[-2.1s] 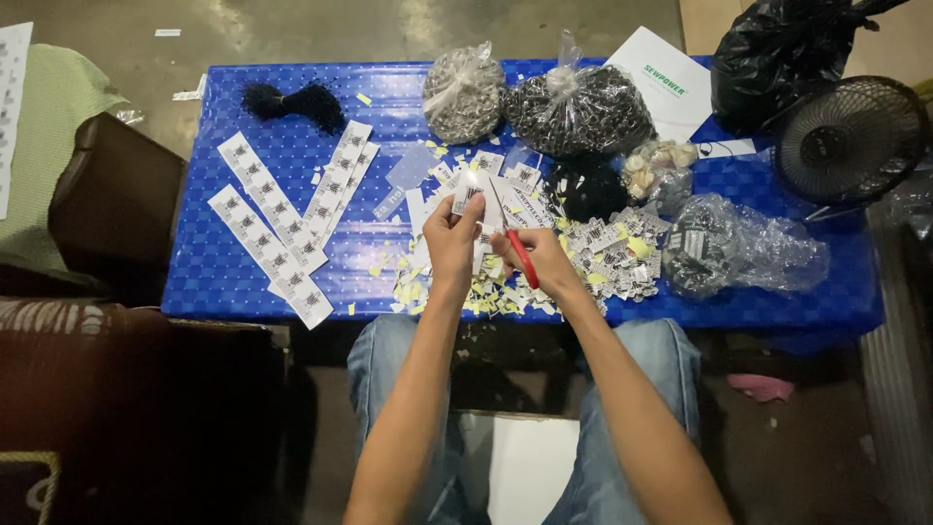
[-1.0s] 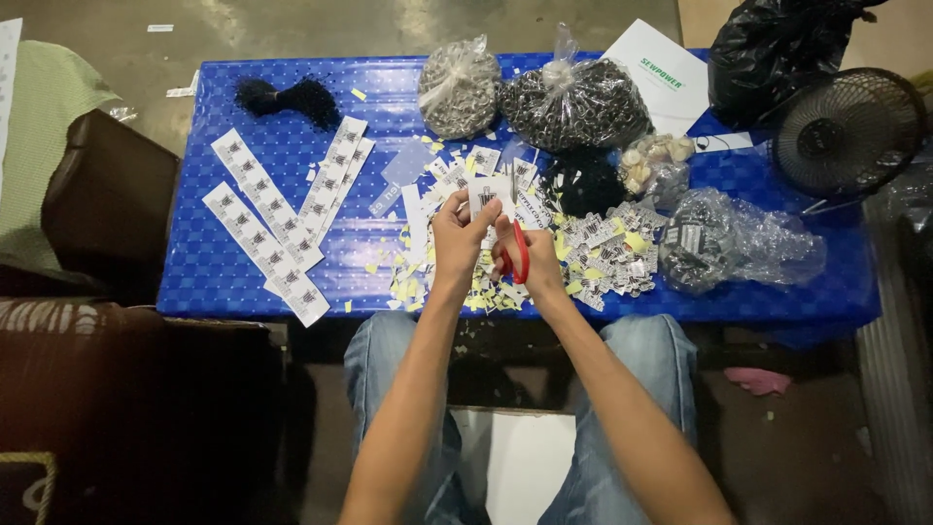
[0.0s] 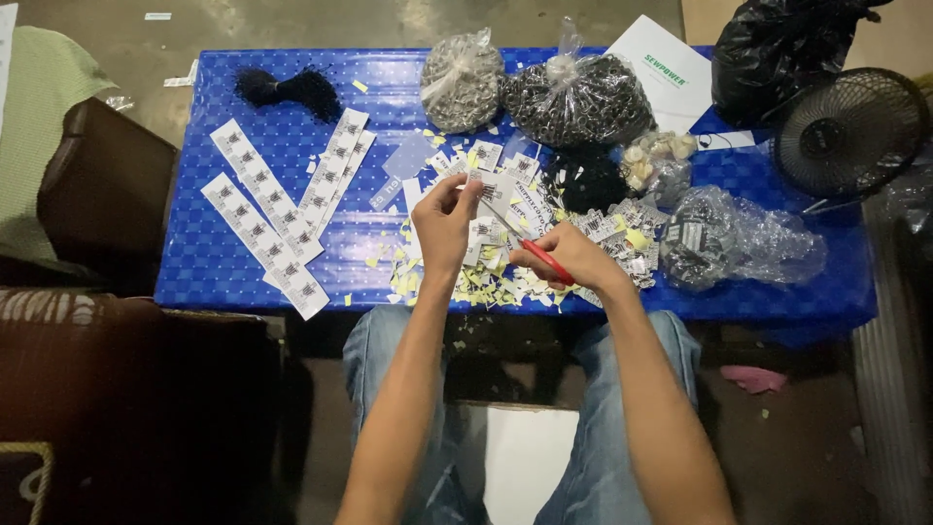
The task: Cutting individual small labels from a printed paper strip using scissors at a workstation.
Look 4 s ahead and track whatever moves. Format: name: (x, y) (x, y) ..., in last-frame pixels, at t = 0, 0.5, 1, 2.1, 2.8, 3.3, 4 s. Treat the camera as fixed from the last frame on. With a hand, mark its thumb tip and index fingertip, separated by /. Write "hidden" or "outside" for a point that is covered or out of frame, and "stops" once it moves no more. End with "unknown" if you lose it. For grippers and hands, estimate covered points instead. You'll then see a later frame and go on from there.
red-handled scissors: (525, 244) (522, 221) (513, 224) (520, 222) (517, 227) (542, 204) (575, 193)
small white printed label: (485, 191) (480, 174) (476, 175) (485, 188) (482, 186) (494, 191) (520, 190)
left hand: (481, 181)/(474, 176) (476, 184)/(478, 198) (465, 177)/(473, 188) (481, 189)/(481, 197) (470, 180)/(468, 163) (485, 182)/(488, 183) (525, 207)/(520, 202)
right hand: (503, 261)/(546, 280) (497, 218)/(517, 263) (490, 221)/(507, 261) (490, 220)/(508, 261) (488, 221)/(511, 266) (501, 213)/(509, 222) (536, 203)/(540, 204)

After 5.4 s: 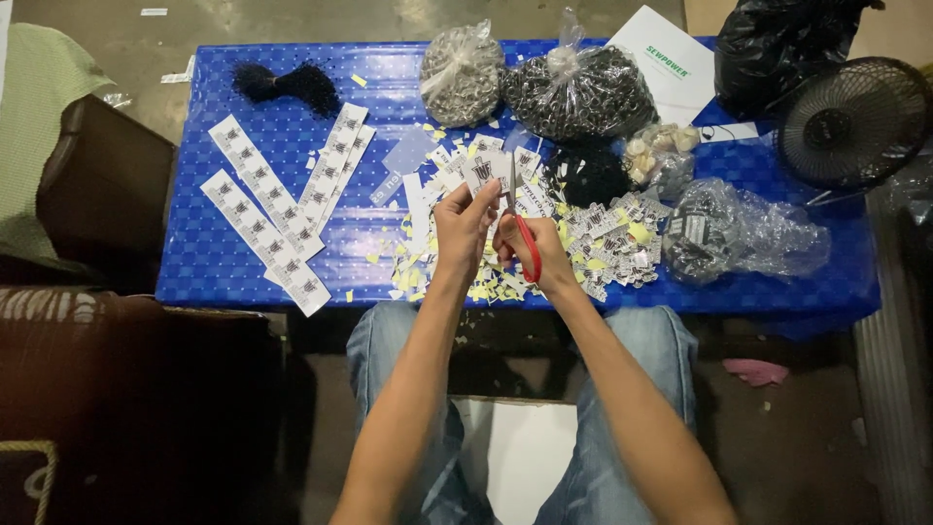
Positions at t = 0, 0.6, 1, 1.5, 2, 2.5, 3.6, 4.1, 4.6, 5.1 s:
left hand: (496, 184)/(496, 192) (495, 185)/(492, 197) (493, 186)/(490, 192) (497, 188)/(494, 197) (494, 184)/(491, 192) (478, 174)/(479, 178) (498, 181)/(496, 191) (507, 191)/(504, 199) (487, 178)/(490, 185) (476, 172)/(480, 165)

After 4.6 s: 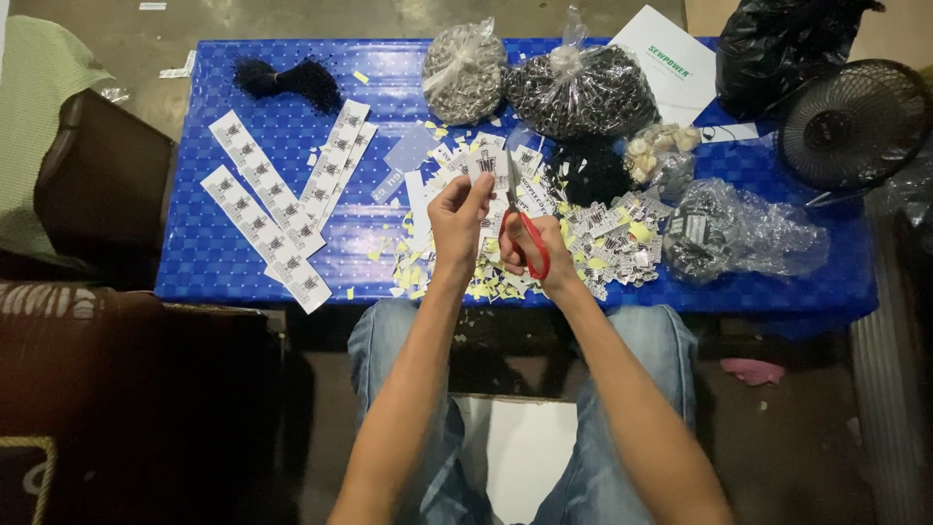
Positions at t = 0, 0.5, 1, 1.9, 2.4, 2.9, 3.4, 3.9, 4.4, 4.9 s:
small white printed label: (487, 166) (482, 163) (496, 163) (503, 159) (499, 161) (499, 163) (503, 165) stops
left hand: (489, 175)/(492, 183) (477, 169)/(482, 163) (488, 176)/(482, 150) (498, 174)/(506, 190) (490, 171)/(494, 192) (488, 172)/(492, 192) (500, 174)/(501, 198) stops

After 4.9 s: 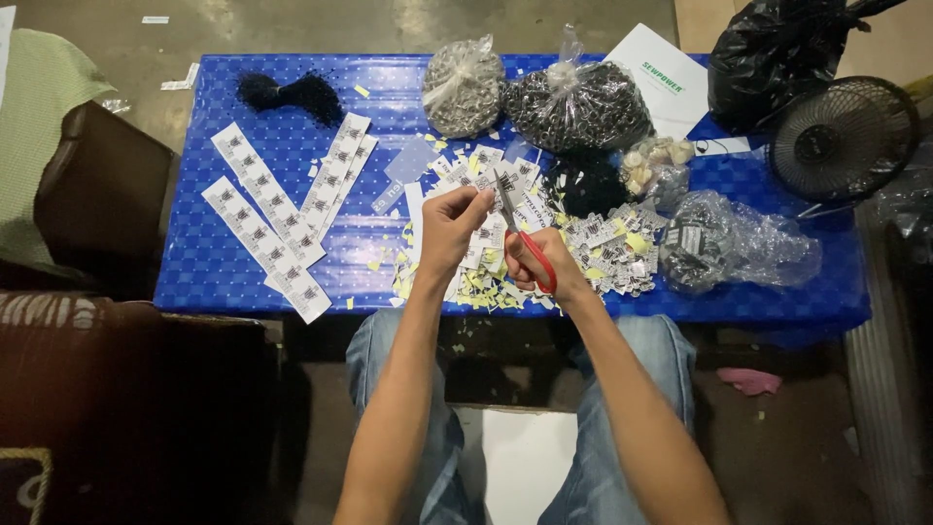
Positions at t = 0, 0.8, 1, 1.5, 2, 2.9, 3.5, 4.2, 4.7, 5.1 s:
left hand: (495, 190)/(493, 210) (492, 189)/(491, 211) (490, 190)/(489, 214) (495, 192)/(495, 210) (508, 206)/(503, 219) (492, 187)/(497, 203) (500, 189)/(502, 207) (493, 185)/(499, 198) (503, 189)/(507, 198) (503, 190)/(509, 199)

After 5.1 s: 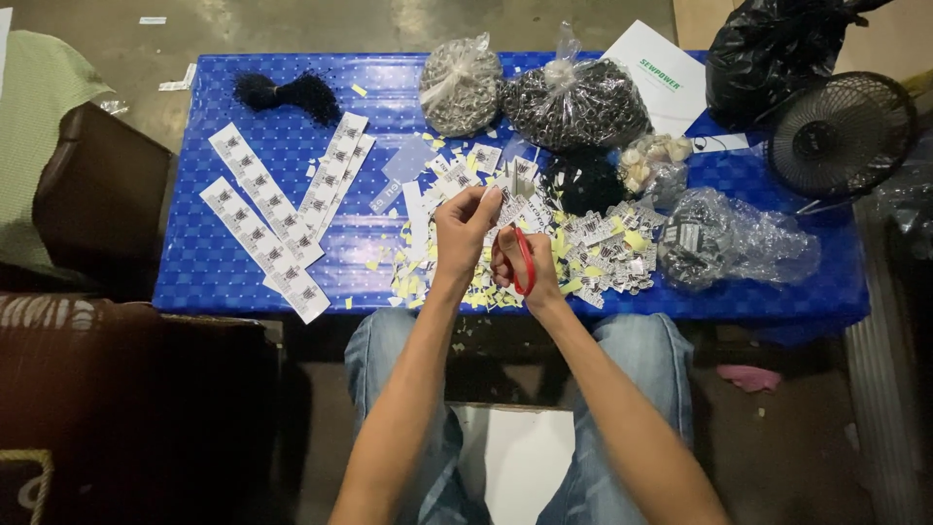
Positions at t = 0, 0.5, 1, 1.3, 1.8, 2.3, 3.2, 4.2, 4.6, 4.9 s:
red-handled scissors: (515, 226) (515, 223) (515, 224) (514, 225) (514, 226) (511, 225) (539, 211) (542, 226) (543, 232) (541, 237)
small white printed label: (499, 191) (495, 190) (494, 190) (495, 192) (498, 191) (489, 191) (500, 214) (498, 232) (488, 237) (487, 241)
left hand: (499, 189)/(505, 198) (493, 188)/(498, 198) (495, 190)/(499, 197) (496, 192)/(500, 197) (502, 193)/(506, 196) (493, 193)/(494, 199) (509, 221)/(501, 188) (507, 237)/(508, 248) (495, 242)/(498, 251) (492, 243)/(491, 249)
right hand: (501, 219)/(497, 265) (501, 224)/(508, 267) (503, 221)/(506, 267) (503, 220)/(502, 267) (500, 218)/(495, 267) (498, 221)/(502, 268) (503, 228)/(511, 239) (505, 241)/(509, 247) (499, 245)/(504, 255) (499, 250)/(502, 261)

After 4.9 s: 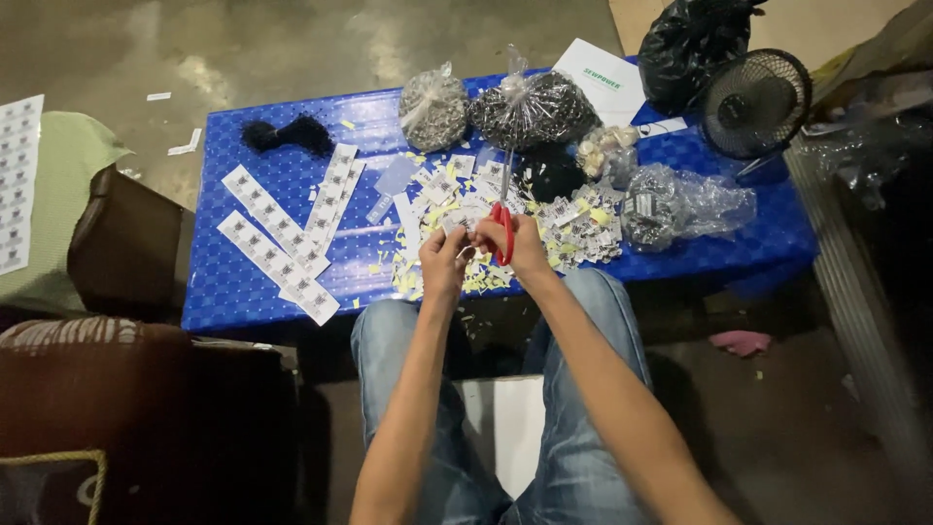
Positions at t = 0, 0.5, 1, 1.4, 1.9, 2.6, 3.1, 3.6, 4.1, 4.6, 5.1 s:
red-handled scissors: (504, 210) (488, 230) (493, 216) (499, 209) (501, 199) (501, 210) (504, 211) (505, 212) (504, 209) stops
small white printed label: (461, 222) (458, 201) (464, 190) (471, 182) stops
left hand: (466, 224)/(467, 230) (459, 196)/(465, 204) (470, 196)/(478, 208) (483, 183)/(485, 201) (489, 180)/(495, 200) (481, 180)/(487, 199) (484, 182)/(488, 200) (486, 182)/(490, 200) (485, 183)/(488, 199) (478, 176)/(485, 194) (486, 182)/(488, 192)
right hand: (471, 225)/(475, 235) (452, 236)/(467, 243) (467, 228)/(476, 237) (474, 216)/(489, 248) (475, 208)/(504, 247) (482, 224)/(497, 261) (482, 224)/(499, 254) (483, 220)/(501, 253) stops

